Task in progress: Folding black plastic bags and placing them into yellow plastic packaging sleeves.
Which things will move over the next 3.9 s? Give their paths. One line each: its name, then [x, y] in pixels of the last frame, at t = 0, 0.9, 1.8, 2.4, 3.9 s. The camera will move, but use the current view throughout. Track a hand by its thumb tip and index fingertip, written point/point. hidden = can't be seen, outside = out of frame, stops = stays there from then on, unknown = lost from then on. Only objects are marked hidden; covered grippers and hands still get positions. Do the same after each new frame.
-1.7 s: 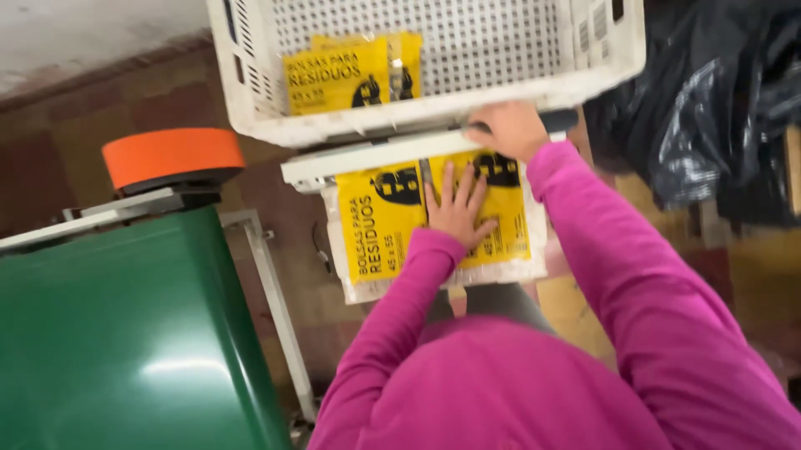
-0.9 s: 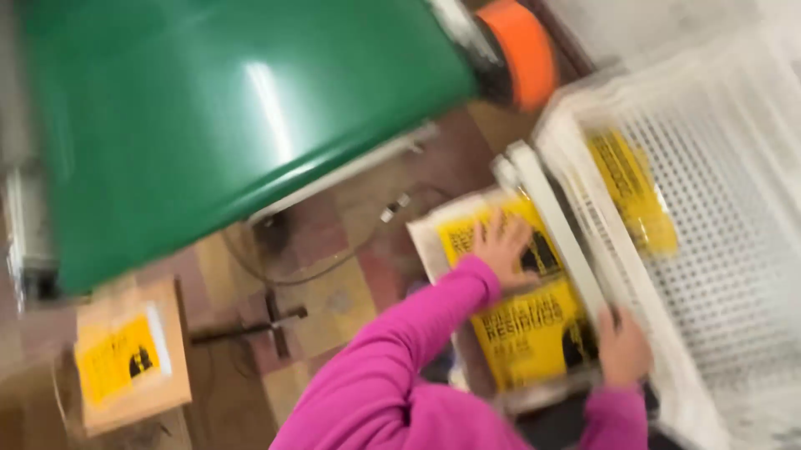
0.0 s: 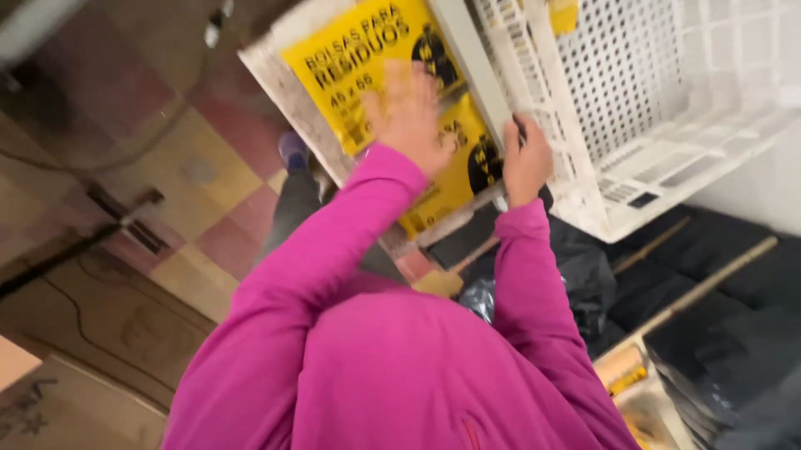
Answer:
yellow pack of trash bags: [363, 65] [377, 36] [379, 36] [379, 33] [399, 65]
yellow pack of trash bags: [447, 169] [449, 109] [451, 107] [453, 106] [459, 124]
white heat sealer lever: [477, 69] [498, 63] [500, 59] [498, 62] [506, 21]
left hand: [442, 130]/[413, 68] [445, 128]/[408, 57] [448, 125]/[410, 54] [446, 124]/[408, 53] [380, 72]/[365, 38]
right hand: [510, 121]/[518, 113] [520, 84]/[527, 78] [523, 82]/[529, 77] [521, 82]/[527, 78] [486, 134]/[492, 135]

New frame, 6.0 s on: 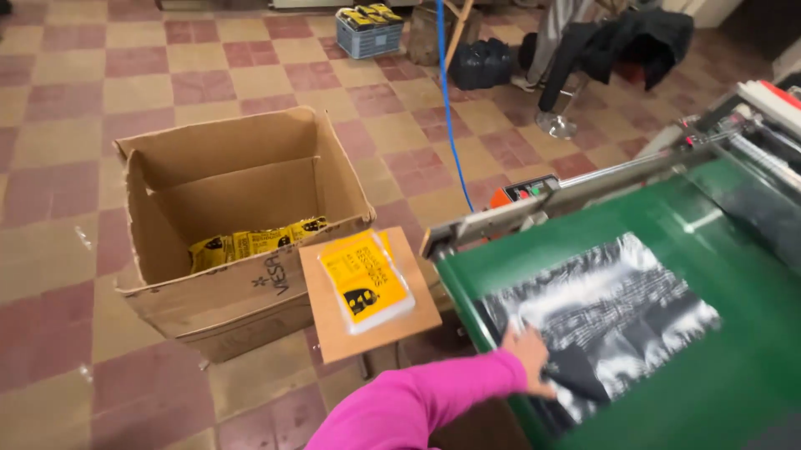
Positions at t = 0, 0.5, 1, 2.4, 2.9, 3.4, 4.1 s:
stack of black plastic bags: [598, 325] [641, 304] [652, 312] [622, 298] [611, 301] [618, 325] [646, 389]
left hand: [550, 398]/[535, 354] [536, 367]/[563, 359] [535, 314]/[527, 311] [569, 245]/[561, 242] [561, 243]/[555, 243] [609, 329]/[638, 299] [619, 340]/[602, 346]

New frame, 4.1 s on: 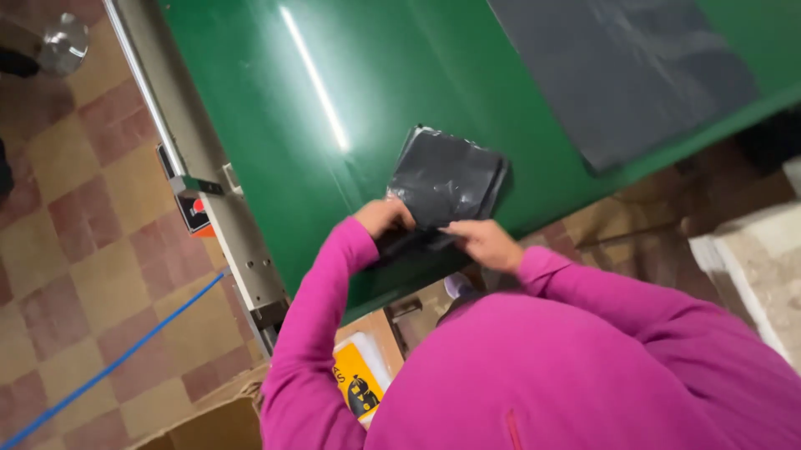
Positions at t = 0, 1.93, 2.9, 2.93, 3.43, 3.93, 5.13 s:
stack of black plastic bags: [446, 188] [356, 237] stops
stack of black plastic bags: [626, 69] [520, 91] [539, 118] [540, 115] [531, 122] [533, 138] hidden
left hand: [399, 214]/[406, 226] [456, 100]/[453, 104] [512, 96]/[496, 64] [521, 98]/[506, 61] [499, 191]/[484, 160] [520, 188]/[522, 183] [444, 392]/[441, 388]
right hand: [456, 247]/[439, 231] outside [511, 106]/[505, 69] [499, 99]/[494, 64] [527, 154]/[518, 116] [534, 188]/[525, 163] unknown

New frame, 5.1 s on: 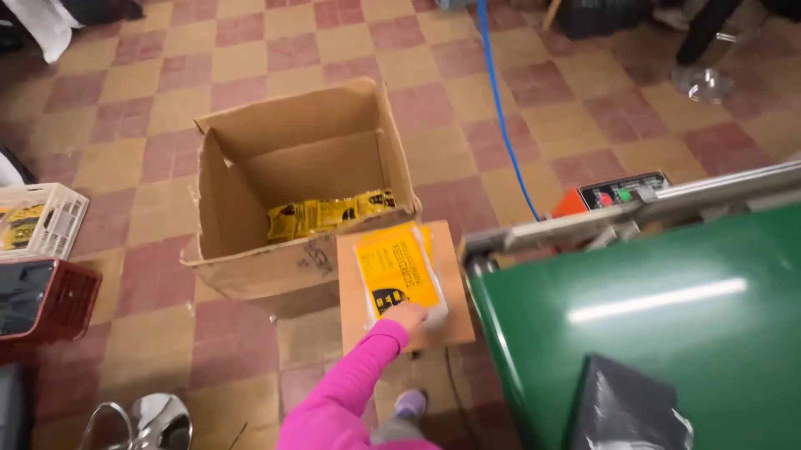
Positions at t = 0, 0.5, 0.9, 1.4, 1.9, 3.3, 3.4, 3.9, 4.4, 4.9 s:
stack of black plastic bags: [628, 408] [628, 408] [628, 408] [628, 408] [628, 408] [628, 408] [656, 339] [606, 338] [582, 349] [583, 354]
yellow printed packaging sleeve: [396, 273] [412, 251] [404, 244] [667, 365] [707, 397] outside outside stops
left hand: [423, 322]/[424, 319] [422, 305]/[421, 283] [418, 267]/[415, 268] [668, 432]/[665, 432] outside outside [608, 361]/[611, 357] [614, 314]/[627, 301] [453, 269]/[445, 268] [399, 238]/[396, 235]

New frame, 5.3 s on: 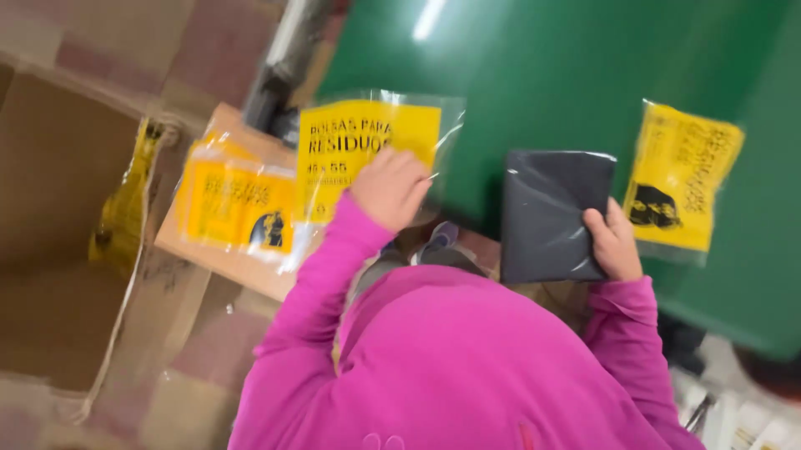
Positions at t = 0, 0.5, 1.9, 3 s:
stack of black plastic bags: [556, 215] [540, 200] hidden hidden
yellow printed packaging sleeve: [373, 153] [533, 96] [506, 174] [702, 147]
left hand: [427, 185]/[423, 178] [515, 134]/[524, 116] [438, 226]/[438, 221] [687, 197]/[722, 123]
right hand: [593, 206]/[590, 190] [599, 210]/[598, 193] [558, 235]/[557, 238] [704, 215]/[698, 223]

